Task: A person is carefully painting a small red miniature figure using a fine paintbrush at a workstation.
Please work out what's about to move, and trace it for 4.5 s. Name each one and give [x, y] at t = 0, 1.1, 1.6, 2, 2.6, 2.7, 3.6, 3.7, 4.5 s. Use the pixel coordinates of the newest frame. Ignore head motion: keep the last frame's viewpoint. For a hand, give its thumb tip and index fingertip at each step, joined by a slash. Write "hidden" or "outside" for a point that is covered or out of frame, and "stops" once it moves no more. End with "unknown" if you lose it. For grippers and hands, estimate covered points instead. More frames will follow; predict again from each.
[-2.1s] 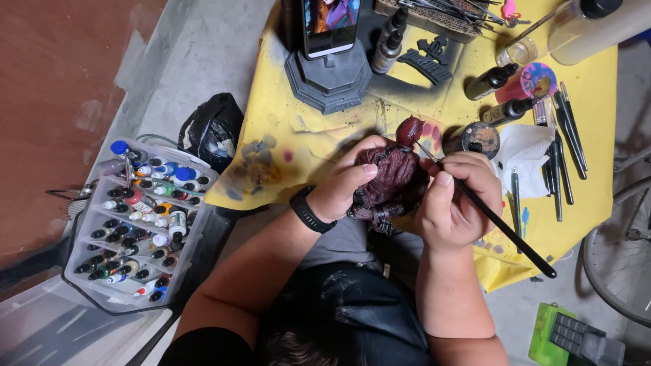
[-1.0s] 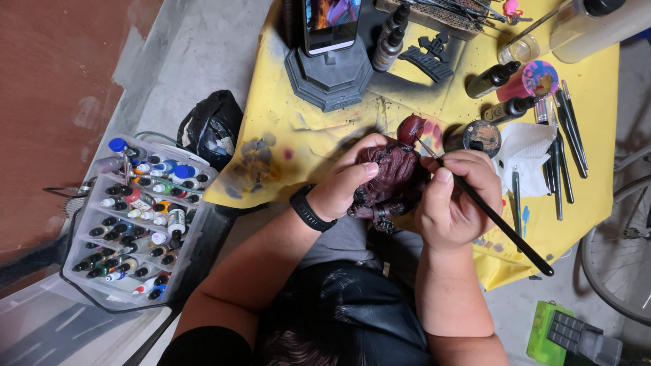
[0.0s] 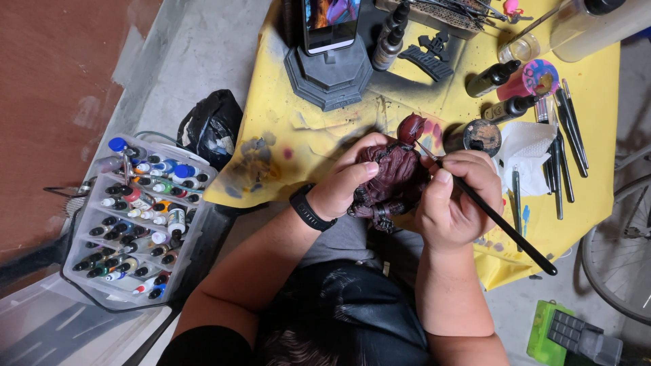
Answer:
long black fine paintbrush: [486, 208] [486, 208] [489, 210] [487, 208] [487, 209] [487, 209] [486, 208] [486, 208] [510, 199]
right hand: [443, 166]/[450, 167] [443, 164]/[448, 168] [446, 169]/[452, 170] [445, 166]/[452, 167] [442, 166]/[447, 169] [443, 166]/[448, 169] [440, 165]/[446, 170] [441, 166]/[447, 170] [473, 169]/[469, 170]

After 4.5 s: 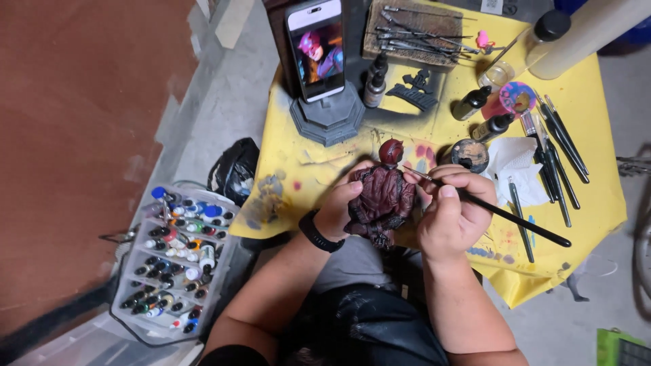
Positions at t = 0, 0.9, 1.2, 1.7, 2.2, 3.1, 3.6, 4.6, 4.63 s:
dark red miniature figure: [384, 194] [403, 192] [401, 193] [401, 193] [402, 193] [413, 190] stops
long black fine paintbrush: [486, 205] [505, 203] [507, 206] [514, 207] [506, 226] [505, 209] [500, 214] stops
left hand: [367, 182]/[384, 166] [398, 200]/[390, 171] [416, 207]/[387, 171] [426, 216]/[385, 171] [429, 223]/[383, 171] [418, 209]/[390, 180] [419, 209]/[391, 179] [409, 210]/[390, 178] [408, 211]/[390, 178]
right hand: [449, 182]/[447, 184] [480, 187]/[470, 180] [472, 186]/[478, 177] [476, 189]/[479, 178] [472, 200]/[471, 195] [459, 183]/[460, 183] [455, 186]/[457, 186] stops

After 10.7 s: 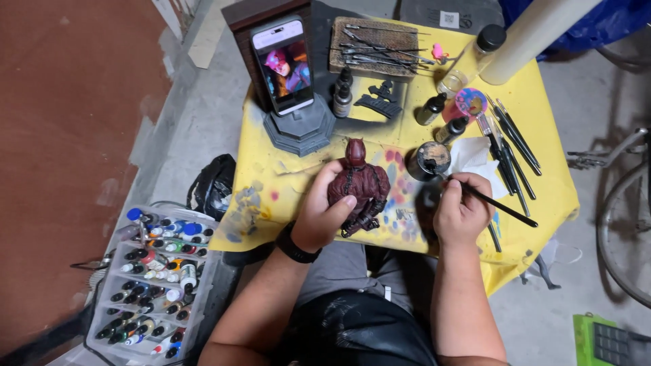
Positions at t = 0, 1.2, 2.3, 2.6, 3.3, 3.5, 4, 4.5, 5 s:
dark red miniature figure: [359, 188] [367, 200] [366, 224] [361, 227] [362, 227] [363, 223] [346, 186] [339, 184] [338, 185]
long black fine paintbrush: [485, 198] [469, 221] [465, 235] [461, 239] [462, 240] [466, 238] [487, 233] [469, 222] [463, 223]
left hand: [354, 198]/[347, 167] [369, 217]/[360, 178] [377, 239]/[368, 195] [375, 245]/[366, 198] [376, 247]/[367, 198] [376, 245]/[367, 195] [346, 198]/[343, 165] [341, 194]/[336, 159] [339, 199]/[338, 163]
right hand: [459, 179]/[458, 177] [443, 210]/[439, 203] [440, 233]/[437, 226] [433, 239]/[429, 232] [435, 239]/[431, 231] [440, 237]/[435, 227] [452, 221]/[453, 214] [440, 203]/[439, 201] [439, 210]/[441, 204]

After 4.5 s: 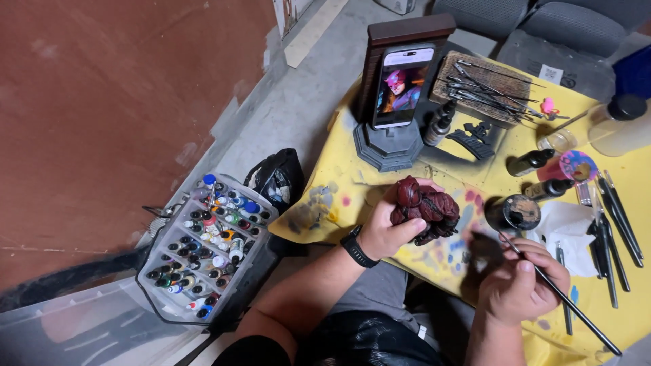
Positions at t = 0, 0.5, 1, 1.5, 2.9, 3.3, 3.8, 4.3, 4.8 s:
dark red miniature figure: [425, 209] [425, 210] [435, 219] [432, 224] [400, 215] [409, 239] [429, 255] [435, 265] [436, 266]
long black fine paintbrush: [556, 291] [548, 289] [557, 287] [528, 270] [528, 268] [552, 304] [574, 337] [578, 353] [600, 359]
left hand: [424, 220]/[429, 185] [423, 224]/[431, 189] [438, 237]/[445, 198] [433, 245]/[432, 197] [389, 224]/[405, 179] [402, 254]/[423, 206] [426, 279]/[441, 222] [431, 289]/[449, 232] [436, 293]/[449, 236]
right hand: [526, 260]/[524, 258] [522, 267]/[526, 261] [520, 274]/[518, 266] [507, 267]/[503, 256] [501, 254]/[501, 238] [514, 289]/[512, 269] [525, 302]/[526, 295] [520, 304]/[522, 300] [535, 315]/[532, 312]

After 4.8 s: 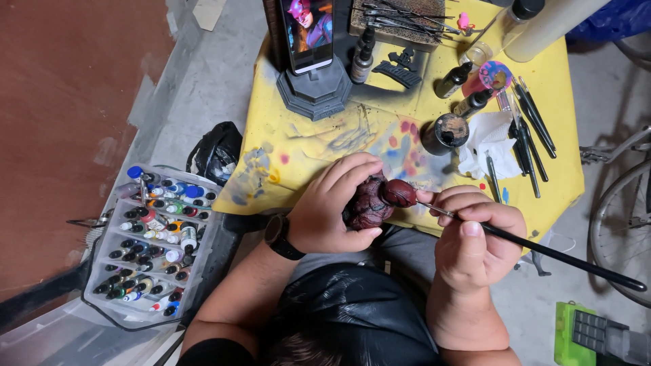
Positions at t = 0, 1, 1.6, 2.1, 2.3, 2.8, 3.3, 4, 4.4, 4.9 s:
long black fine paintbrush: [525, 243] [515, 262] [511, 263] [523, 270] [524, 275] [524, 274] [520, 264] [524, 264] [526, 264] [518, 265]
left hand: [380, 226]/[380, 167] [384, 221]/[380, 165] [387, 220]/[382, 164] [390, 226]/[386, 166] [390, 228]/[386, 168] [394, 231]/[386, 167] [388, 232]/[385, 170] stops
right hand: [468, 220]/[465, 219] [457, 223]/[457, 219] [451, 219]/[448, 221] [461, 224]/[458, 222] [463, 228]/[460, 225] [464, 228]/[460, 224] [470, 230]/[468, 225] [471, 229]/[470, 225] [473, 229]/[470, 225] [465, 226]/[464, 218]

